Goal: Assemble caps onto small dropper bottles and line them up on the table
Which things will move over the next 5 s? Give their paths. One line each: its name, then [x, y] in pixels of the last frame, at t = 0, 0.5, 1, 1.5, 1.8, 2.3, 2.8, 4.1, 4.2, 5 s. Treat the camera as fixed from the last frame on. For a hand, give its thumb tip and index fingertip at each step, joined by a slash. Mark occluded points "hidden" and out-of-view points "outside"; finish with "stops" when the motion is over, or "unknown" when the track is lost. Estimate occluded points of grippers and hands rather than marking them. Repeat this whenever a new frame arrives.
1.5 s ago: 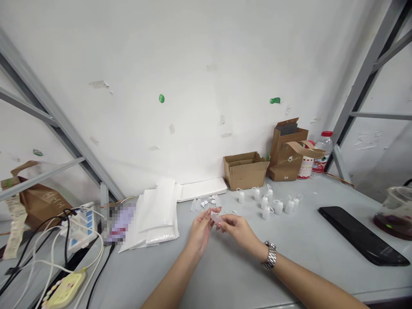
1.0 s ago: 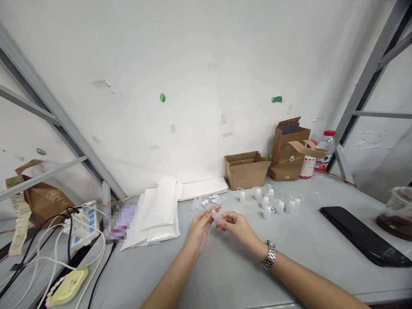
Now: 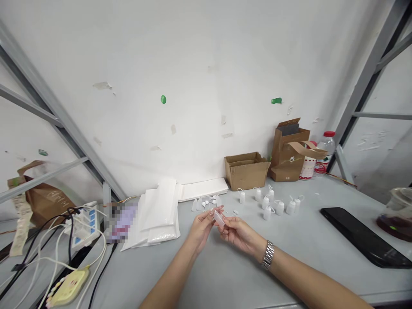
small translucent dropper bottle: [219, 219] [217, 216] [219, 218] [218, 217] [217, 214] [220, 210] [227, 203] [220, 215] stops
left hand: [215, 211]/[220, 209] [212, 210]/[218, 208] [214, 212]/[219, 212] [214, 212]/[219, 208] [210, 208]/[218, 205] [209, 206]/[214, 204] [205, 205]/[204, 203] [210, 211]/[211, 208] [211, 211]/[212, 209] [213, 212]/[214, 208]
right hand: [222, 220]/[221, 224] [220, 217]/[216, 222] [223, 216]/[220, 228] [222, 216]/[219, 227] [224, 214]/[218, 226] [226, 209]/[222, 219] [232, 204]/[227, 213] [222, 219]/[221, 215] [222, 220]/[221, 215] [222, 215]/[222, 215]

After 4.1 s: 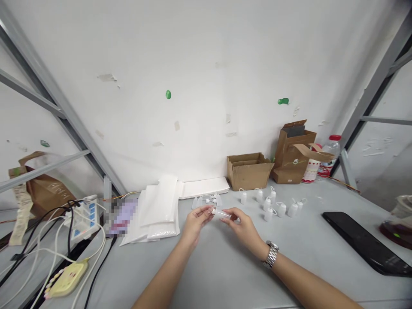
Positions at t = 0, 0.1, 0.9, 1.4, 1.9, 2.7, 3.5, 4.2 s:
left hand: [211, 210]/[212, 206] [212, 210]/[213, 207] [214, 211]/[216, 207] [214, 211]/[216, 208] [215, 212]/[216, 208] [214, 212]/[216, 210] [220, 218]/[220, 215] [208, 208]/[207, 207]
right hand: [223, 218]/[222, 214] [223, 219]/[222, 214] [223, 214]/[223, 214] [223, 214]/[222, 218] [224, 212]/[220, 221] [224, 212]/[222, 229] [229, 206]/[235, 220] [225, 209]/[231, 226]

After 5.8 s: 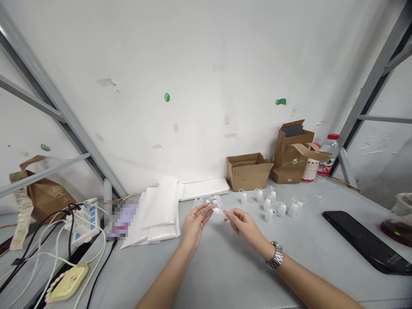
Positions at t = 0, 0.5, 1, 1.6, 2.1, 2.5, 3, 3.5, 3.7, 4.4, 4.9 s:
right hand: [227, 211]/[228, 223] [225, 212]/[227, 224] [225, 212]/[229, 224] [226, 212]/[230, 225] [224, 212]/[230, 224] [223, 215]/[228, 226] [220, 218]/[226, 229] [223, 215]/[225, 227] stops

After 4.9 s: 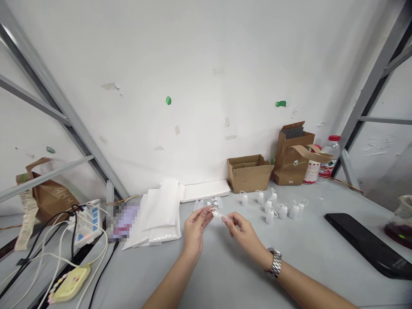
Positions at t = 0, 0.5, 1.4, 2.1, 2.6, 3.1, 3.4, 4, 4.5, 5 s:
small translucent dropper bottle: [220, 217] [223, 216] [222, 215] [226, 220] [227, 224] [225, 222] [238, 216] [286, 199] stops
white bottle cap with loop: [215, 213] [215, 212] [217, 209] [226, 223] [226, 222] [225, 218] [238, 211] [287, 194] stops
left hand: [206, 210]/[208, 208] [209, 211]/[211, 209] [217, 214]/[216, 206] [229, 226]/[227, 220] [229, 228]/[231, 224] [228, 223]/[229, 220] [224, 222]/[221, 209] [210, 212]/[210, 206] [206, 211]/[206, 205] [208, 215]/[204, 211]
right hand: [225, 218]/[227, 227] [225, 218]/[229, 227] [226, 213]/[223, 224] [227, 215]/[222, 216] [228, 212]/[230, 219] [233, 206]/[228, 210] [241, 202]/[239, 205] [287, 189]/[286, 193] [285, 183]/[288, 185] [247, 220]/[235, 220]

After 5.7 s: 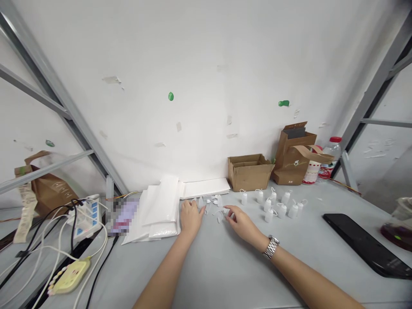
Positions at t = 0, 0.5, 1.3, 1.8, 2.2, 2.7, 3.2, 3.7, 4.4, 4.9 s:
small translucent dropper bottle: [200, 203] [206, 201] [228, 212] [219, 216] [220, 216] [224, 212] [224, 216] [222, 216] [222, 217] [223, 209]
left hand: [203, 206]/[197, 206] [207, 206]/[207, 210] [206, 214]/[207, 213] [210, 208]/[212, 205] [214, 209]/[219, 209] [215, 208]/[222, 208] [219, 211]/[224, 210] [216, 210]/[222, 208] [218, 212]/[223, 209] [213, 205]/[220, 205]
right hand: [228, 217]/[223, 208] [225, 211]/[221, 211] [229, 206]/[227, 212] [218, 222]/[217, 223] [218, 222]/[220, 224] [223, 216]/[223, 220] [221, 218]/[223, 221] [219, 219]/[219, 222] [224, 218]/[221, 226] [226, 213]/[222, 220]

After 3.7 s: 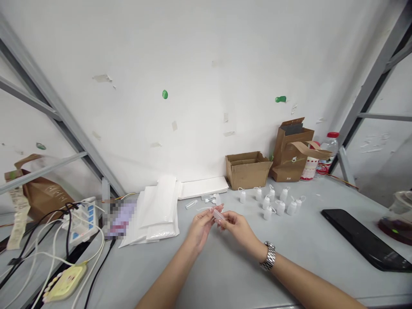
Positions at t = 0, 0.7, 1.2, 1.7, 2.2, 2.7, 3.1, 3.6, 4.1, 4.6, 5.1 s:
small translucent dropper bottle: [219, 216] [219, 217] [219, 210] [226, 202] [223, 204] [213, 217] [215, 216] [218, 217] [220, 213] [219, 216] [217, 209]
white bottle cap with loop: hidden hidden hidden [205, 198] [201, 202] [209, 209] [210, 209] [211, 210] [215, 206] [212, 209] [210, 207]
left hand: [214, 209]/[220, 208] [216, 211]/[221, 208] [211, 204]/[218, 205] [206, 202]/[209, 202] [203, 202]/[204, 201] [209, 207]/[208, 203] [210, 205]/[211, 205] [211, 207]/[209, 205] [214, 208]/[218, 202] [216, 210]/[219, 207] [210, 206]/[211, 203]
right hand: [217, 219]/[217, 221] [221, 218]/[219, 226] [224, 213]/[220, 219] [230, 204]/[224, 209] [227, 209]/[222, 213] [217, 223]/[217, 229] [219, 220]/[217, 225] [217, 221]/[219, 222] [226, 213]/[224, 223] [223, 214]/[218, 221] [224, 211]/[219, 221]

